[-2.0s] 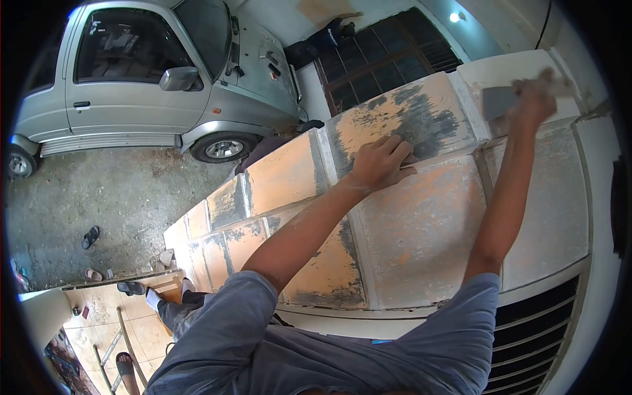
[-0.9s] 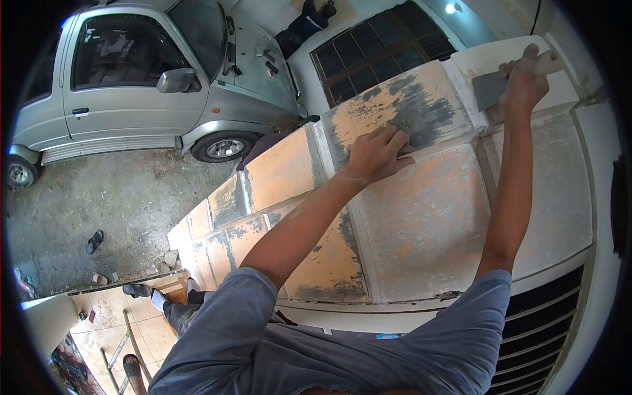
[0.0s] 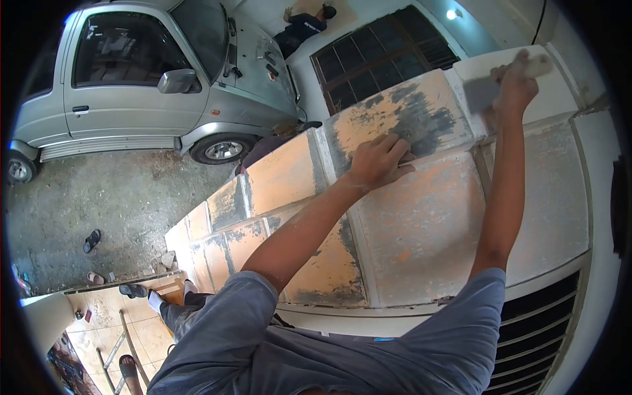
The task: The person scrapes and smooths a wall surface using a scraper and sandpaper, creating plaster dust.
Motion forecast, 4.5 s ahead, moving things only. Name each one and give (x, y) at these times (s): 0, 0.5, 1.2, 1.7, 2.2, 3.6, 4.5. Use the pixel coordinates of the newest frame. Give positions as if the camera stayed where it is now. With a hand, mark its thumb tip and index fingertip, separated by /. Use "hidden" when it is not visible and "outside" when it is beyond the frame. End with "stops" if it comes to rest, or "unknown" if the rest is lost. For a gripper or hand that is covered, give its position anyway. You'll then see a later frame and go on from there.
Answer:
metal scraper with cream handle: (496, 86) (503, 88) (495, 89) (505, 87) (507, 95) (502, 93) (503, 88)
right hand: (531, 55)/(511, 62) (526, 50)/(514, 61) (521, 56)/(504, 66) (528, 49)/(515, 62) (537, 65)/(519, 73) (526, 57)/(509, 69) (535, 65)/(515, 71)

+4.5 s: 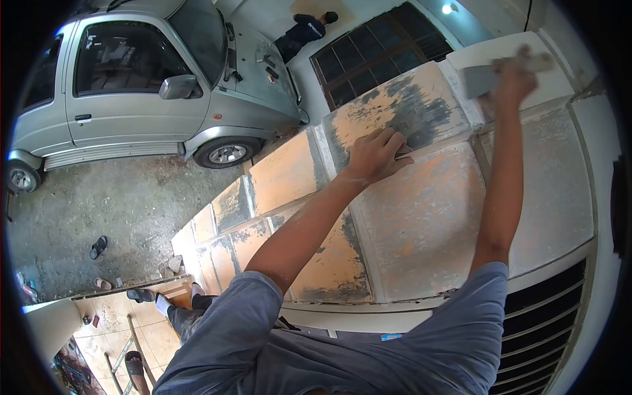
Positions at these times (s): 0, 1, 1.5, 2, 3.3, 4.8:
metal scraper with cream handle: (496, 75) (501, 78) (488, 73) (483, 73) (490, 70) (487, 64)
right hand: (525, 49)/(507, 57) (530, 49)/(514, 55) (522, 45)/(504, 51) (521, 46)/(500, 47) (512, 39)/(498, 48) (504, 32)/(495, 43)

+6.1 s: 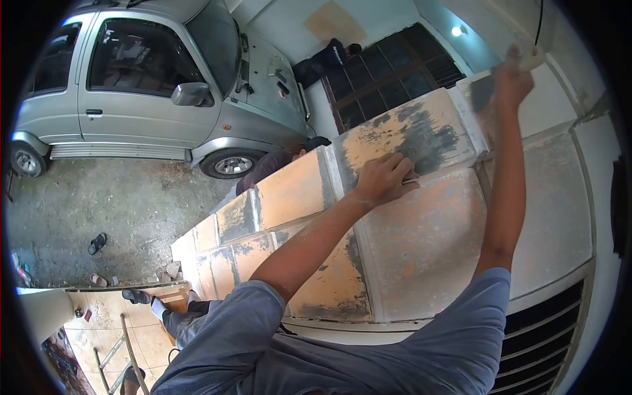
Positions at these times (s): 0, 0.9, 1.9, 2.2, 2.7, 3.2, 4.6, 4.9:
metal scraper with cream handle: (497, 84) (493, 88) (504, 84) (491, 95) (493, 83) (500, 87) (498, 95) (508, 100)
right hand: (512, 46)/(503, 54) (523, 62)/(508, 68) (525, 53)/(506, 64) (506, 55)/(495, 72) (518, 50)/(506, 60) (530, 62)/(515, 71) (516, 59)/(506, 67) (531, 66)/(518, 78)

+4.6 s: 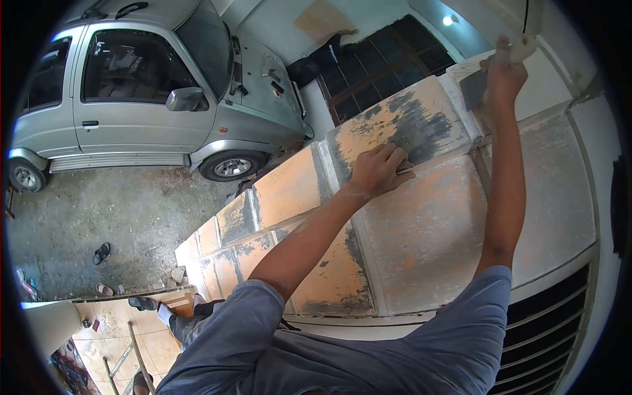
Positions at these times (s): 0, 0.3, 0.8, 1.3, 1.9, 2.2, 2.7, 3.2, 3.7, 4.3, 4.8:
metal scraper with cream handle: (489, 79) (500, 83) (490, 91) (484, 87) (500, 81) (495, 73) (483, 65) (473, 169) (431, 281) (421, 281) (420, 282)
small folded piece of sandpaper: (405, 169) (405, 169) (405, 170) (405, 169) (405, 170) (405, 170) (406, 170) (399, 156) (475, 115) (459, 101) (485, 103)
left hand: (413, 176)/(402, 160) (414, 175)/(402, 160) (413, 174)/(402, 161) (414, 174)/(403, 161) (415, 174)/(402, 161) (414, 174)/(403, 161) (414, 174)/(402, 162) (412, 178)/(399, 160) (458, 123)/(495, 108) (448, 107)/(474, 97) (485, 115)/(494, 92)
right hand: (505, 41)/(495, 50) (520, 47)/(508, 60) (514, 53)/(501, 72) (499, 47)/(490, 62) (529, 54)/(511, 62) (531, 53)/(511, 55) (490, 27)/(479, 38) (525, 283)/(509, 242) (459, 299)/(441, 283) (437, 298)/(417, 283) (436, 295)/(416, 282)

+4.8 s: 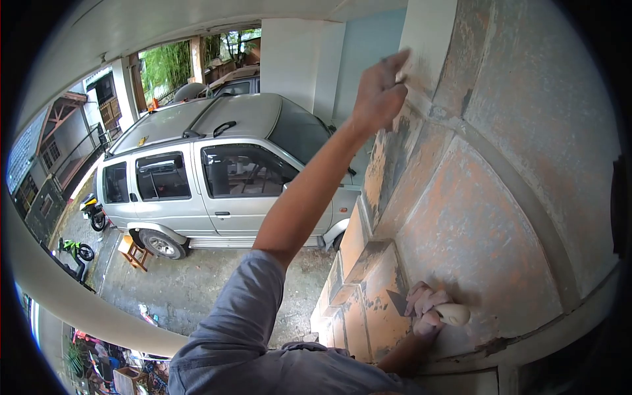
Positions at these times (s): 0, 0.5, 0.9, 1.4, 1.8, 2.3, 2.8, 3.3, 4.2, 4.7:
metal scraper with cream handle: (419, 307) (411, 303) (457, 261) (422, 39) (407, 26) (406, 16) (407, 43) (398, 27) (407, 36) (395, 49)
small folded piece of sandpaper: (397, 75) (387, 171) (398, 179) hidden hidden hidden hidden hidden hidden hidden
left hand: (400, 84)/(404, 54) (408, 186)/(409, 175) (413, 184)/(395, 178) (409, 185)/(390, 182) (408, 179)/(388, 182) (407, 180)/(389, 184) (404, 177)/(386, 183) (405, 180)/(388, 183) (407, 184)/(390, 184) (405, 179)/(386, 182)
right hand: (435, 324)/(425, 309) (435, 336)/(425, 308) (513, 365)/(533, 249) outside outside outside outside/(376, 12) outside/(372, 5) outside/(390, 2) outside/(372, 17)

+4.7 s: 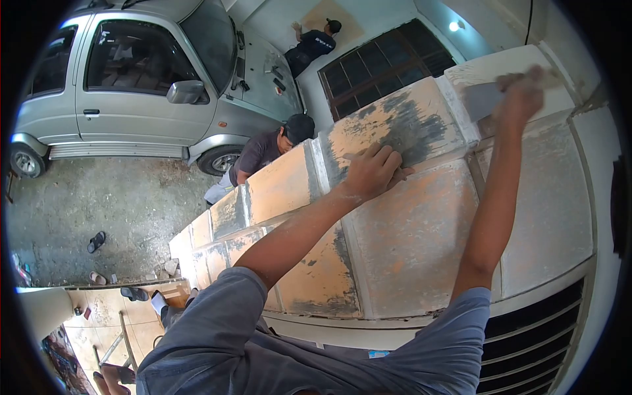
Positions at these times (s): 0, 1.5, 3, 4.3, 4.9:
right hand: (532, 63)/(514, 66) (538, 59)/(526, 56) (539, 68)/(522, 70) (535, 65)/(529, 61) (518, 54)/(506, 54)

